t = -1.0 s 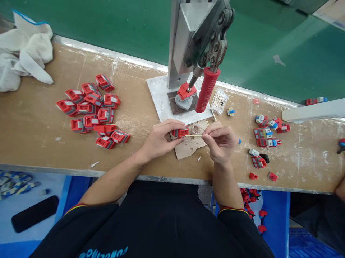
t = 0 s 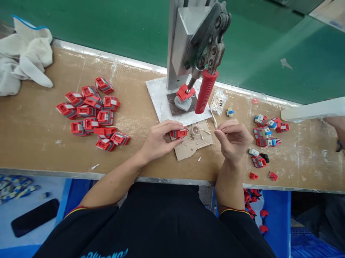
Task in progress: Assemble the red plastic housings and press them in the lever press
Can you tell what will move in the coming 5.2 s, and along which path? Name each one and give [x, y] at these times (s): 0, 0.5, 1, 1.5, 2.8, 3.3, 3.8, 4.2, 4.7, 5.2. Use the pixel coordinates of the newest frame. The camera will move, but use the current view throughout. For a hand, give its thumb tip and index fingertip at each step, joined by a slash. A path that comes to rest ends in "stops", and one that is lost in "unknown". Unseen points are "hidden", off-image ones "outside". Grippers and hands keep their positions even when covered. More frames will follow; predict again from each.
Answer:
red plastic housing: [178, 133] [176, 126] [179, 129] [179, 131] [196, 150] [197, 153] [197, 151] [172, 112] [172, 108] [171, 107]
white and blue cabin piece: [239, 142] [239, 142] [233, 132] [209, 135] [196, 162] [196, 163] [197, 162] hidden hidden hidden
left hand: [184, 138]/[186, 132] [181, 136]/[179, 120] [185, 140]/[182, 125] [184, 140]/[185, 126] [196, 167]/[198, 144] [198, 169]/[200, 150] [194, 167]/[197, 146] [169, 124]/[179, 114] [170, 119]/[180, 111] [170, 118]/[180, 109]
right hand: [210, 130]/[216, 135] [241, 139]/[245, 134] [234, 143]/[236, 129] [206, 142]/[214, 127] [216, 152]/[188, 142] [216, 147]/[197, 148] [218, 147]/[201, 145] [219, 127]/[202, 123] unknown

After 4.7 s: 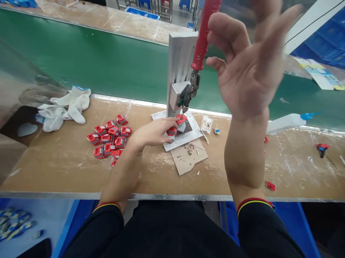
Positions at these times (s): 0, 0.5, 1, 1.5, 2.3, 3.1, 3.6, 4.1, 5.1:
red plastic housing: [171, 131] [170, 131] [170, 125] [167, 123] [168, 118] [168, 127] [183, 138] [180, 140] [181, 121]
red housing with white-blue cabin: [182, 120] [181, 120] [212, 126] [230, 128] [255, 116] stops
white and blue cabin piece: hidden hidden [171, 132] [170, 130] hidden hidden [182, 128] hidden hidden
red-handled press lever: [205, 32] [209, 28] [209, 28] [209, 28] [209, 28] [209, 28] [209, 28] [209, 28] [233, 72]
left hand: [171, 139]/[177, 132] [170, 138]/[177, 131] [173, 134]/[174, 123] [172, 131]/[174, 122] [171, 124]/[173, 117] [168, 116]/[172, 123] [180, 136]/[181, 122] [180, 141]/[181, 129] [182, 125]/[182, 117]

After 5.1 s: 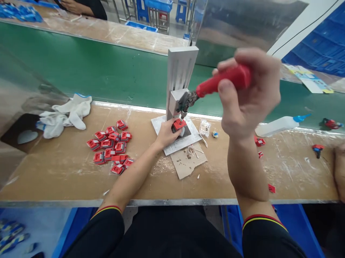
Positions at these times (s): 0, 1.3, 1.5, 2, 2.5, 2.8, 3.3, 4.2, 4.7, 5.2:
red plastic housing: [129, 163] [129, 163] [129, 163] [131, 164] [168, 139] [165, 142] [168, 145] [176, 153] [175, 153] [173, 150]
red-handled press lever: [224, 80] [189, 121] [191, 120] [190, 123] stops
left hand: [180, 129]/[181, 121] [179, 129]/[179, 120] [171, 135]/[170, 121] [131, 167]/[135, 161] [176, 145]/[171, 137] [171, 145]/[169, 136] [174, 151]/[171, 140] [182, 159]/[181, 150] [180, 157]/[180, 150] [177, 155]/[177, 146]
right hand: [221, 81]/[226, 58] [181, 115]/[184, 123] [184, 121]/[185, 121] [192, 158]/[193, 153] [191, 155]/[190, 157] [192, 149]/[191, 152] [196, 149]/[198, 151] [188, 153]/[192, 155] [190, 153]/[193, 155] [193, 148]/[194, 152]

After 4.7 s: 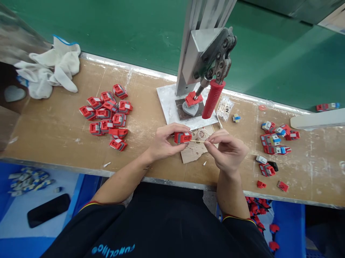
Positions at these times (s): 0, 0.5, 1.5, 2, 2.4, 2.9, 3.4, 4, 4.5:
red plastic housing: [183, 137] [181, 133] [184, 138] [182, 135] [181, 131] [185, 130] [193, 143] [192, 144] [191, 148]
white and blue cabin piece: [236, 118] [236, 118] [236, 118] [236, 118] [236, 118] [241, 125] [220, 148] [211, 151] [201, 152]
cotton swab: [198, 141] [204, 135] [199, 139] [212, 134] hidden hidden hidden hidden hidden
left hand: [188, 143]/[190, 134] [185, 139]/[186, 128] [191, 144]/[189, 135] [187, 140]/[186, 131] [186, 136]/[184, 125] [187, 137]/[186, 123] [195, 151]/[195, 137] [193, 153]/[197, 140] [187, 150]/[204, 147]
right hand: [203, 141]/[207, 145] [206, 133]/[207, 138] [204, 139]/[207, 145] [214, 136]/[215, 134] [254, 146]/[255, 143] [234, 126]/[234, 118] [216, 160]/[220, 142] [205, 160]/[212, 143] [190, 156]/[193, 145]

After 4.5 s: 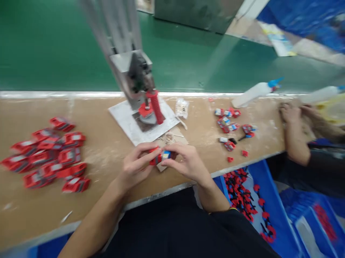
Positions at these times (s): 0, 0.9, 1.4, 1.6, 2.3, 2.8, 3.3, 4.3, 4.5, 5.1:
red plastic housing: [146, 110] [146, 110] [146, 110] [146, 110] [146, 110] [146, 110] [192, 83] [186, 85] stops
red plastic housing: [156, 156] [157, 158] [167, 160] [166, 160] [141, 128] [138, 129] [127, 112] [139, 107] [146, 109] [147, 110]
white and blue cabin piece: hidden hidden hidden hidden hidden hidden [192, 89] [201, 83] stops
white and blue cabin piece: [166, 155] [162, 169] [172, 173] [170, 172] [143, 135] [140, 135] [132, 119] hidden hidden hidden
red-handled press lever: [156, 107] [156, 107] [156, 107] [156, 107] [180, 106] outside outside hidden hidden [170, 113]
left hand: [156, 158]/[164, 150] [160, 169]/[155, 152] [177, 180]/[166, 154] [177, 179]/[166, 154] [146, 141]/[145, 128] [142, 137]/[145, 125] [136, 125]/[134, 109] [146, 117]/[139, 102] [149, 117]/[146, 105] [149, 117]/[148, 105]
right hand: [158, 163]/[158, 152] [168, 167]/[163, 162] [184, 151]/[167, 156] [178, 146]/[166, 157] [229, 130]/[181, 124] [162, 94]/[161, 84] [185, 88]/[186, 79] unknown

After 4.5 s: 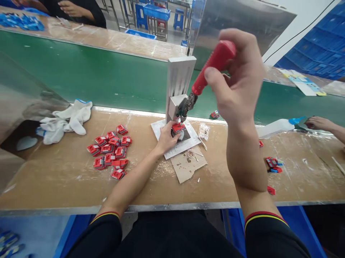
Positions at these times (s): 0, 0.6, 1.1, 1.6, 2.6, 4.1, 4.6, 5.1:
red-handled press lever: [213, 67] [203, 132] [196, 126] [186, 127] [189, 128] stops
red housing with black-blue boom: [272, 164] [272, 164] [272, 164] [272, 164] [258, 177] [169, 174] [169, 174] [175, 174]
white and blue cabin piece: [279, 163] [279, 163] [279, 163] [278, 168] [274, 183] [212, 170] [206, 171] [200, 171]
right hand: [203, 65]/[209, 50] [200, 139]/[208, 136] [188, 122]/[190, 130] [194, 132]/[193, 128] [252, 178]/[268, 165] [215, 175]/[210, 164] [208, 173]/[210, 172] [200, 174]/[202, 166]

